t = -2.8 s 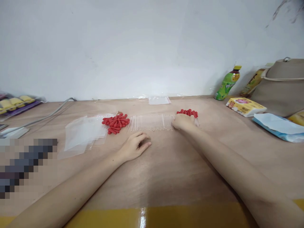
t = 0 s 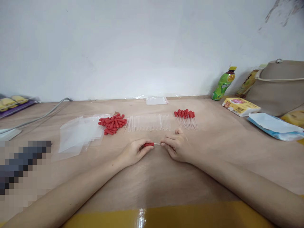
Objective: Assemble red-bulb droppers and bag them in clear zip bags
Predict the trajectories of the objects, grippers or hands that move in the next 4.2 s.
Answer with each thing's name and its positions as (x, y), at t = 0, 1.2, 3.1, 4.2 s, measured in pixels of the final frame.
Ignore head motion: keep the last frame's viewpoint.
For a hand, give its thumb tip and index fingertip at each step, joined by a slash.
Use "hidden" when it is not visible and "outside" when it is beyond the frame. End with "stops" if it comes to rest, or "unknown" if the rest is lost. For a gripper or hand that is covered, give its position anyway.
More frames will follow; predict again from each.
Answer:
red rubber bulb: (149, 144) (187, 112) hidden hidden
clear glass dropper tube: hidden hidden (166, 131) (155, 139)
left hand: (152, 147)/(153, 146) (148, 144)/(148, 141) (128, 107)/(125, 109) (150, 142)/(149, 138)
right hand: (164, 143)/(161, 145) (186, 115)/(188, 118) (168, 132)/(170, 135) (162, 143)/(158, 142)

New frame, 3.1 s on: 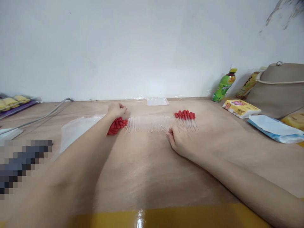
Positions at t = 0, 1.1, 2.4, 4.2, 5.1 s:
red rubber bulb: hidden (147, 140) (147, 148) hidden hidden
clear glass dropper tube: (167, 132) (156, 140) (156, 147) hidden hidden
left hand: (129, 108)/(126, 109) (150, 143)/(149, 139) (152, 150)/(153, 149) (147, 144)/(147, 143) (121, 116)/(121, 116)
right hand: (169, 133)/(170, 136) (162, 144)/(159, 143) (160, 146)/(159, 149) unknown

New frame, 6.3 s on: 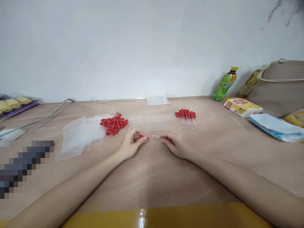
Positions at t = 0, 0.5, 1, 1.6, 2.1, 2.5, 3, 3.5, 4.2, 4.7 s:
red rubber bulb: (144, 137) (147, 139) (148, 145) (149, 146) (156, 133) (182, 112) hidden hidden hidden hidden
clear glass dropper tube: (158, 137) (156, 139) (156, 144) (156, 146) (164, 136) hidden hidden hidden hidden hidden
clear glass dropper tube: hidden hidden hidden hidden hidden hidden hidden (170, 122) (165, 128) (164, 130)
left hand: (148, 138)/(143, 137) (151, 142)/(151, 139) (150, 146)/(153, 146) (152, 149)/(153, 147) (148, 144)/(150, 134) (148, 143)/(149, 141) (148, 143)/(149, 141) (148, 144)/(149, 141) (121, 116)/(120, 116) (122, 103)/(121, 102)
right hand: (163, 140)/(160, 139) (160, 143)/(158, 143) (160, 145)/(157, 145) (159, 145)/(161, 149) (167, 136)/(169, 141) (180, 114)/(182, 118) (178, 118)/(183, 119) (172, 122)/(175, 124) (172, 132)/(170, 132) (171, 134)/(166, 132)

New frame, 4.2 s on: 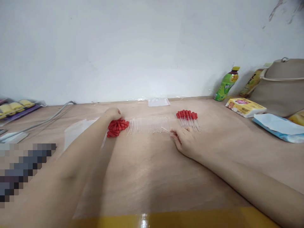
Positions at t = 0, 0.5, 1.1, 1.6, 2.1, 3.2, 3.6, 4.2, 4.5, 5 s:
red rubber bulb: hidden (116, 104) (143, 140) (148, 142) (149, 148) (148, 147) (148, 149) (172, 114) (175, 113) (175, 115)
clear glass dropper tube: (166, 130) (166, 131) (159, 138) (157, 142) (158, 146) (158, 145) (157, 148) (177, 119) hidden hidden
left hand: (122, 118)/(121, 117) (123, 105)/(122, 104) (149, 141)/(147, 139) (152, 145)/(152, 143) (153, 149)/(154, 150) (152, 148)/(153, 147) (153, 150)/(154, 149) (149, 146)/(151, 137) (150, 146)/(152, 140) (150, 146)/(151, 142)
right hand: (173, 134)/(172, 133) (173, 135)/(168, 133) (165, 141)/(163, 141) (163, 144)/(161, 146) (163, 144)/(161, 146) (164, 144)/(163, 147) (162, 146)/(164, 150) (177, 119)/(180, 126) (178, 117)/(180, 121) (177, 119)/(180, 122)

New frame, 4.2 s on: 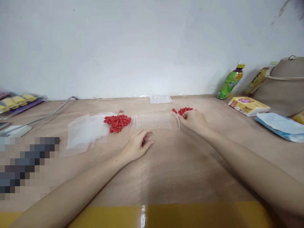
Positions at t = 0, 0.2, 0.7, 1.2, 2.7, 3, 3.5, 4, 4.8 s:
clear glass dropper tube: (179, 116) hidden hidden hidden (172, 121) stops
red rubber bulb: hidden hidden hidden hidden (126, 117) (118, 108) (149, 136) (150, 139) (151, 143)
clear glass dropper tube: hidden hidden hidden hidden (167, 129) (167, 129) (163, 135) (160, 139) (160, 143)
left hand: (151, 142)/(153, 133) (152, 142)/(154, 136) (151, 142)/(153, 138) (152, 142)/(153, 140) (129, 119)/(130, 121) (128, 109)/(127, 109) (152, 140)/(146, 138) (153, 142)/(153, 139) (155, 146)/(156, 144)
right hand: (179, 116)/(182, 123) (180, 115)/(182, 118) (179, 117)/(182, 119) (181, 117)/(181, 120) (174, 134)/(169, 131) (174, 134)/(169, 131) (169, 138)/(167, 138) (166, 142)/(164, 142) (165, 143)/(162, 143)

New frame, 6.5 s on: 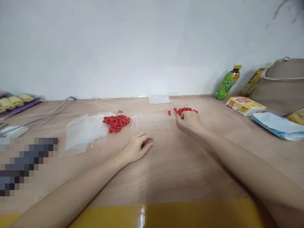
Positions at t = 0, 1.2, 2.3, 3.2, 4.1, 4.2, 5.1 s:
red rubber bulb: hidden hidden hidden (112, 118) (150, 139) stops
clear glass dropper tube: hidden hidden (168, 119) (170, 125) (165, 133) (163, 136) (160, 138)
left hand: (152, 144)/(154, 140) (152, 144)/(153, 142) (152, 145)/(153, 143) (114, 119)/(111, 121) (152, 142)/(155, 138) stops
right hand: (178, 116)/(182, 122) (177, 119)/(178, 120) (169, 118)/(171, 120) (175, 130)/(172, 126) (171, 135)/(169, 136) (169, 137)/(167, 138) (166, 140)/(164, 140)

